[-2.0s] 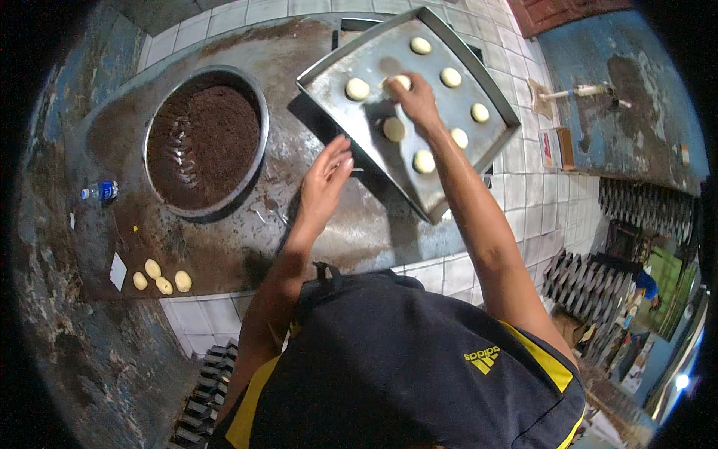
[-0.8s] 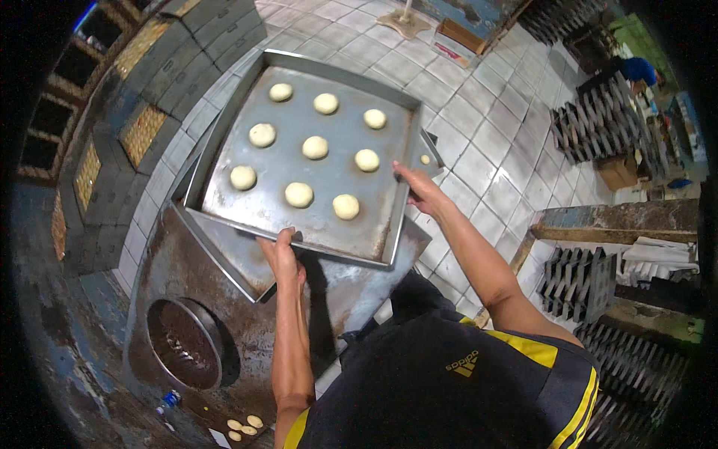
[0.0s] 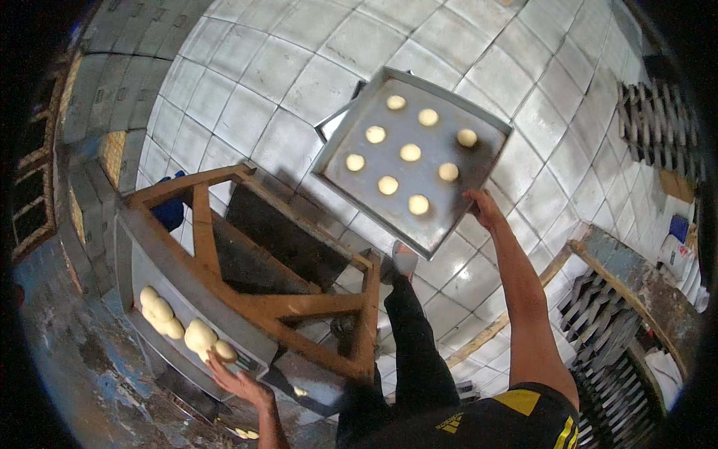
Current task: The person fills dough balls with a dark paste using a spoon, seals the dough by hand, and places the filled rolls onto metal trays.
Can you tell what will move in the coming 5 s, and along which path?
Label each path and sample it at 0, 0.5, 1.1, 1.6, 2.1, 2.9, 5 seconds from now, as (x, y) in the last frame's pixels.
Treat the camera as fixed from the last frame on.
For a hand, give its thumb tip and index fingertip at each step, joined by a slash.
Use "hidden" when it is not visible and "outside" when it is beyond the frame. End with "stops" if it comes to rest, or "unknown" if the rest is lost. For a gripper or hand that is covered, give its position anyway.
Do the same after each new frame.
metal tray of nine rolls: (412, 157) (393, 148) stops
filled dough roll: (376, 135) (357, 137) stops
metal spoon: (225, 395) (225, 395) (225, 395) (225, 395) (225, 395) (246, 374) (242, 402)
dough ball: hidden hidden (208, 311) (188, 322) (271, 440) (247, 441) outside
left hand: (239, 371)/(210, 353) (234, 391)/(206, 373) (269, 337)/(238, 324) (230, 337)/(214, 321) (232, 428)/(248, 416) (251, 437)/(236, 434) outside
right hand: (466, 193)/(463, 187) (450, 165)/(451, 157) (289, 236)/(294, 242) (187, 313)/(191, 298) (258, 435)/(254, 422) (254, 391)/(253, 388) outside

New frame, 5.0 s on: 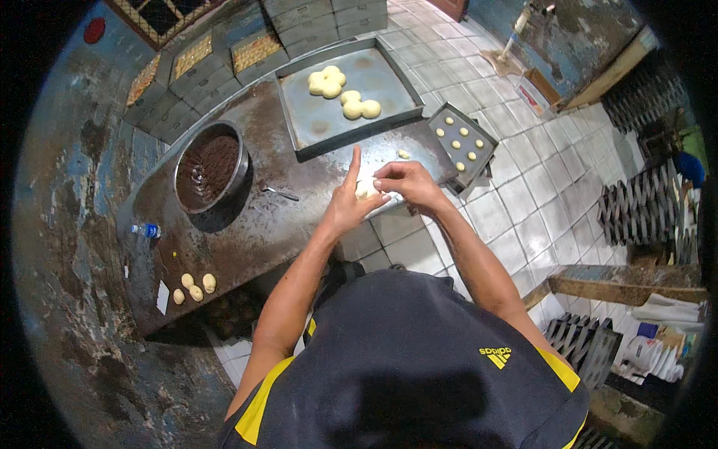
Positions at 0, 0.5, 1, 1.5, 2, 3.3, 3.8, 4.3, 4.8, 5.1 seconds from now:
metal spoon: (280, 193) (280, 193) (280, 193) (280, 193) (280, 193) (289, 192) (264, 192) (236, 192) (307, 192) (307, 192)
dough ball: (366, 189) (377, 181) (369, 114) (370, 93) (372, 78) stops
dough ball: (370, 109) (370, 109) (370, 109) (370, 109) (377, 113) (231, 226) (200, 234) (216, 195) (280, 183) (335, 181)
left hand: (377, 189)/(370, 159) (391, 173)/(383, 155) (358, 92)/(358, 92) (315, 131)/(315, 129) (353, 125)/(348, 122) (244, 224)/(227, 218) (209, 231)/(198, 230) (222, 194)/(207, 195) (295, 191)/(277, 174) (352, 178)/(346, 173)
right hand: (373, 182)/(370, 174) (389, 171)/(382, 152) (366, 91)/(362, 103) (363, 85)/(367, 74) (381, 111)/(385, 114) (291, 200)/(293, 198) (231, 191)/(236, 189) (234, 195)/(225, 191) (286, 171)/(285, 150) (363, 177)/(356, 152)

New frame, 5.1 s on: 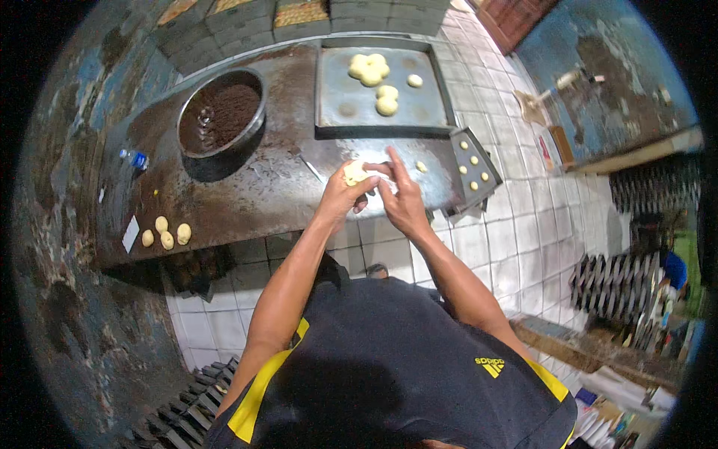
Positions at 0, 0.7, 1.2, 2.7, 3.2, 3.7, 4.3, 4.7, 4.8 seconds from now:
metal spoon: (312, 168) (312, 168) (312, 168) (312, 168) (302, 159) (253, 144) (236, 138) (291, 146) (314, 168)
dough ball: (356, 173) (413, 168) (420, 104) stops
dough ball: (387, 93) (387, 93) (387, 93) (405, 164) (297, 210) (203, 186) (217, 139) (259, 143) (287, 149)
left hand: (373, 176)/(367, 168) (405, 145)/(420, 151) (390, 111)/(387, 107) (391, 136)/(396, 153) (298, 205)/(293, 194) (215, 185)/(205, 175) (228, 139)/(210, 134) (274, 152)/(258, 134) (306, 159)/(286, 137)
right hand: (386, 179)/(388, 152) (418, 167)/(429, 150) (411, 109)/(419, 101) (405, 162)/(401, 156) (312, 174)/(313, 171) (257, 134)/(261, 135) (242, 139)/(236, 134) (291, 145)/(296, 128) (301, 148)/(303, 123)

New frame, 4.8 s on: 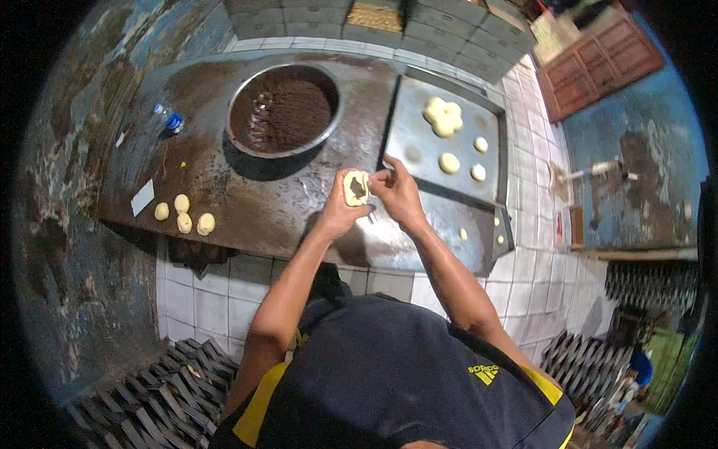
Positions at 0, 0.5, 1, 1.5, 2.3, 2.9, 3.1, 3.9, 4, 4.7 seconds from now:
metal spoon: (371, 216) (371, 216) (371, 216) (371, 216) (371, 216) (371, 216) (371, 216) (371, 216) (371, 216) (309, 154)
dough ball: (356, 187) (442, 267) (412, 283) (451, 271) (414, 154) stops
dough ball: (449, 163) (449, 163) (449, 163) (449, 163) (449, 163) (447, 166) (451, 176) (415, 229) (387, 244) (241, 180)
left hand: (371, 203)/(356, 172) (460, 259)/(454, 242) (417, 284)/(413, 279) (430, 244)/(449, 241) (381, 169)/(378, 164) (401, 171)/(400, 163) (432, 183)/(430, 181) (394, 229)/(388, 222) (384, 243)/(380, 234) (257, 189)/(250, 170)
right hand: (370, 191)/(379, 164) (453, 261)/(458, 248) (461, 252)/(457, 245) (448, 268)/(451, 252) (405, 161)/(410, 147) (445, 164)/(446, 159) (451, 181)/(453, 173) (411, 237)/(413, 220) (386, 247)/(387, 232) (324, 159)/(324, 155)

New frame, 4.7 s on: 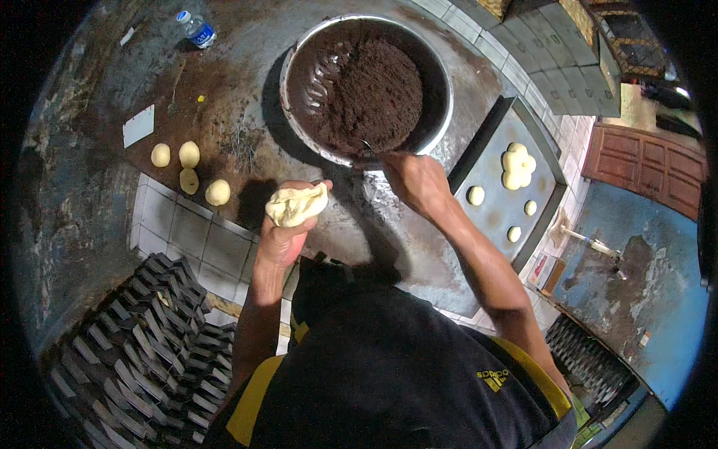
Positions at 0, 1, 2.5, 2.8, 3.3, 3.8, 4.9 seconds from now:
metal spoon: (374, 152) (417, 210) (405, 224) stops
dough ball: (296, 204) (399, 215) (481, 307) (474, 311) (440, 316) (473, 321) (489, 215)
left hand: (316, 223)/(308, 179) (398, 228)/(402, 191) (492, 307)/(499, 290) (465, 319)/(496, 294) (433, 304)/(428, 294) (479, 297)/(481, 290) (468, 220)/(469, 198)
right hand: (394, 178)/(394, 170) (427, 236)/(438, 222) (482, 306)/(496, 299) (475, 311)/(480, 303) (450, 318)/(448, 310) (467, 320)/(485, 310) (475, 216)/(484, 199)

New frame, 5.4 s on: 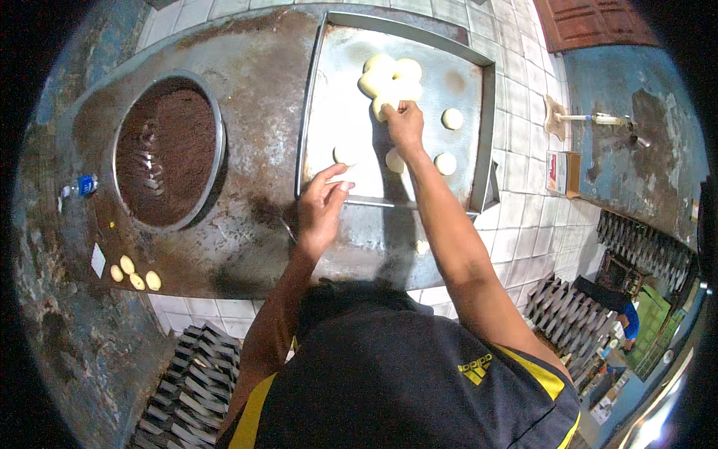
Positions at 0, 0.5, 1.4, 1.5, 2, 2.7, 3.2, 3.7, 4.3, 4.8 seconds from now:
metal spoon: (288, 229) (288, 229) (276, 205) (234, 213) (198, 191) (256, 212) (269, 225) stops
dough ball: (385, 108) (420, 270) (205, 288) (177, 278) (152, 254) (200, 246) (329, 330) (376, 340) (396, 235) (458, 74)
left hand: (345, 187)/(341, 168) (411, 245)/(415, 243) (229, 289)/(198, 263) (198, 279)/(176, 261) (166, 249)/(150, 239) (226, 249)/(203, 222) (350, 316)/(358, 309) (385, 329)/(389, 297) (403, 205)/(413, 194) (347, 171)/(351, 151)
right hand: (390, 107)/(400, 109) (417, 274)/(420, 261) (280, 229)/(285, 222) (239, 232)/(246, 226) (182, 198)/(189, 202) (234, 249)/(239, 220) (350, 319)/(365, 302) (412, 354)/(430, 343) (411, 215)/(389, 210) (444, 75)/(458, 65)

